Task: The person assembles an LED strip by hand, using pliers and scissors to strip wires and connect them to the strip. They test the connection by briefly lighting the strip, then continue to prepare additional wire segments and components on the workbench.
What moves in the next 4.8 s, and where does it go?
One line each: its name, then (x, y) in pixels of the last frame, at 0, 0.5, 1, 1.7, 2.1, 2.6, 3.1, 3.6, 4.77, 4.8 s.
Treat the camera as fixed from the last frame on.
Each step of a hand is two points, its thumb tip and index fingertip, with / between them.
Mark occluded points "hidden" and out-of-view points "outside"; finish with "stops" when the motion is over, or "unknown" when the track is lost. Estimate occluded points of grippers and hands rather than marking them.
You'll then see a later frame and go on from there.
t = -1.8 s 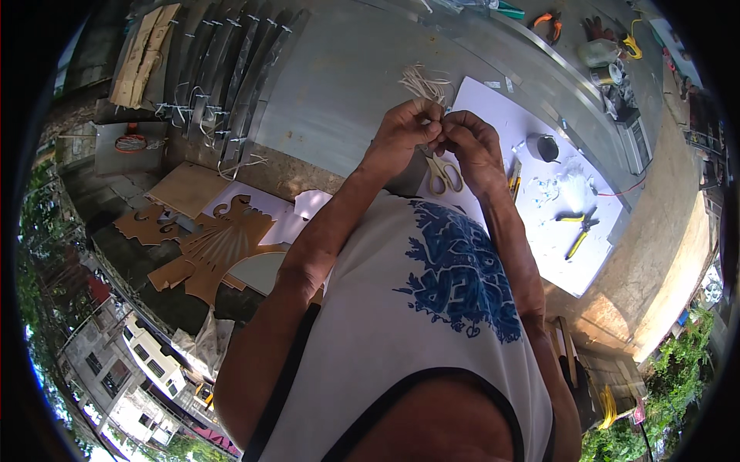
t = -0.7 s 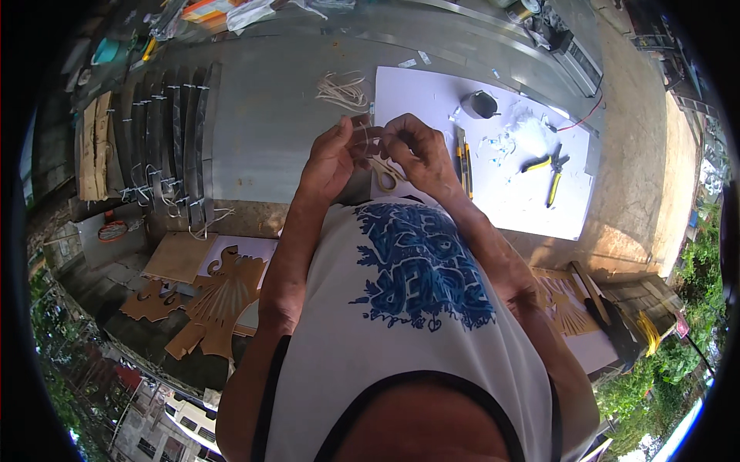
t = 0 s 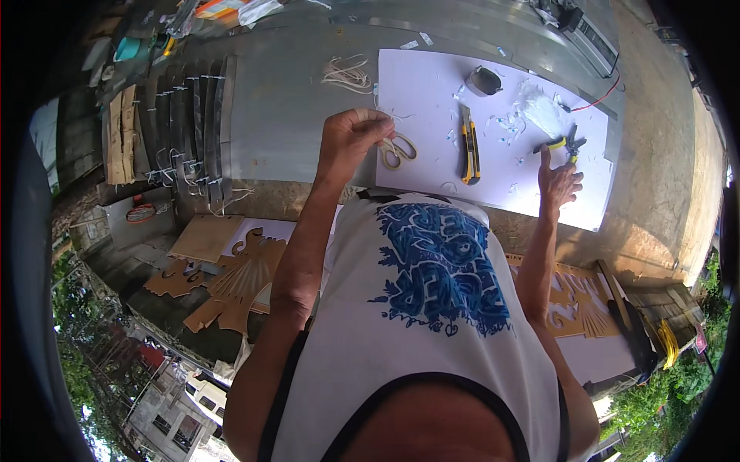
yellow-handled wire stripper pliers: (568, 146) (571, 149) (557, 176) (550, 165) (551, 145) (536, 162) (529, 160) (528, 162) (538, 168) (539, 167)
short white wire piece: (387, 125) (425, 140) (499, 132) (501, 140) (510, 156) (495, 120) (498, 119) (494, 122) (506, 130) (507, 130)
left hand: (390, 124)/(391, 120) (427, 135)/(427, 131) (498, 134)/(494, 133) (501, 145)/(495, 138) (505, 160)/(502, 153) (494, 125)/(490, 120) (493, 124)/(490, 119) (492, 127)/(489, 122) (505, 132)/(500, 136) (507, 131)/(503, 136)
right hand: (540, 147)/(569, 165) (550, 151)/(560, 158) (550, 197)/(530, 180) (524, 172)/(520, 165) (519, 151)/(514, 150) (521, 171)/(508, 167) (512, 170)/(502, 169) (510, 172)/(508, 173) (512, 174)/(517, 172) (512, 174)/(516, 172)

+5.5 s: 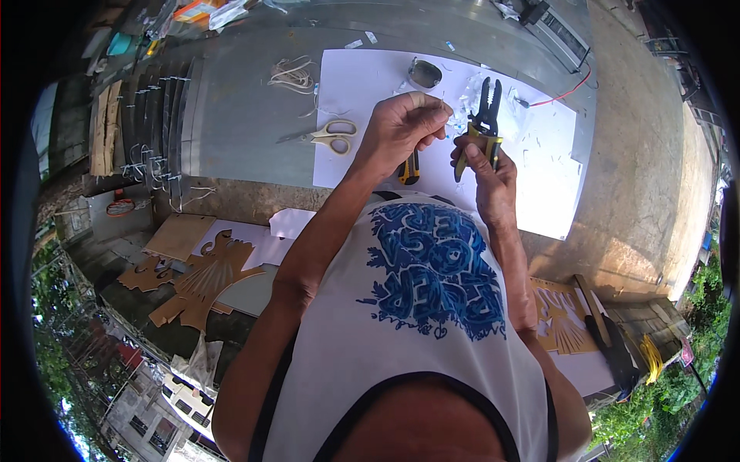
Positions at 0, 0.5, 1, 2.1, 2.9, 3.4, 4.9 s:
yellow-handled wire stripper pliers: (484, 125) (503, 117) (464, 146) (455, 148) (454, 153) (467, 149) (506, 148)
short white wire piece: (451, 117) (464, 139) (444, 119) (441, 119) (436, 118) (455, 126) (248, 120)
left hand: (445, 112)/(449, 115) (458, 143)/(458, 141) (441, 114)/(437, 111) (440, 121)/(438, 118) (439, 120)/(435, 119) (455, 121)/(458, 129) (186, 96)/(197, 90)
right hand: (472, 146)/(463, 141) (473, 137)/(476, 137) (460, 169)/(454, 171) (451, 169)/(452, 173) (449, 170)/(457, 175) (457, 168)/(454, 176) (400, 158)/(397, 146)

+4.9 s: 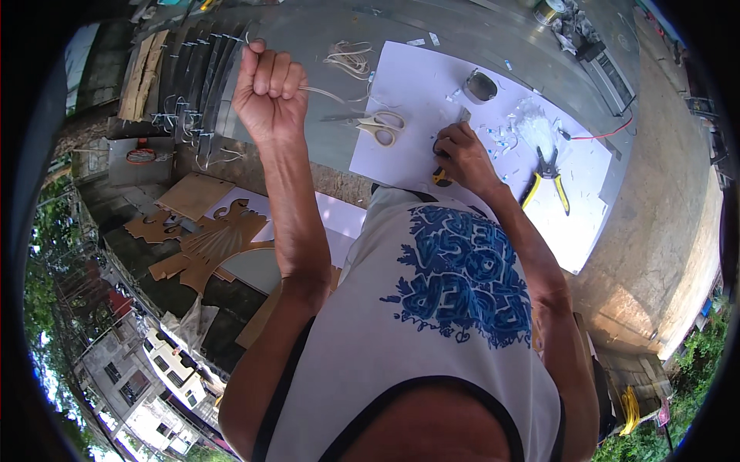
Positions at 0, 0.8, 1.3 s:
short white wire piece: (310, 89) (355, 51) (531, 144)
left hand: (250, 49)/(264, 45) (326, 48)/(341, 48) (507, 137)/(501, 92)
right hand: (441, 163)/(441, 150) (461, 142)/(453, 123) (557, 173)/(561, 163)

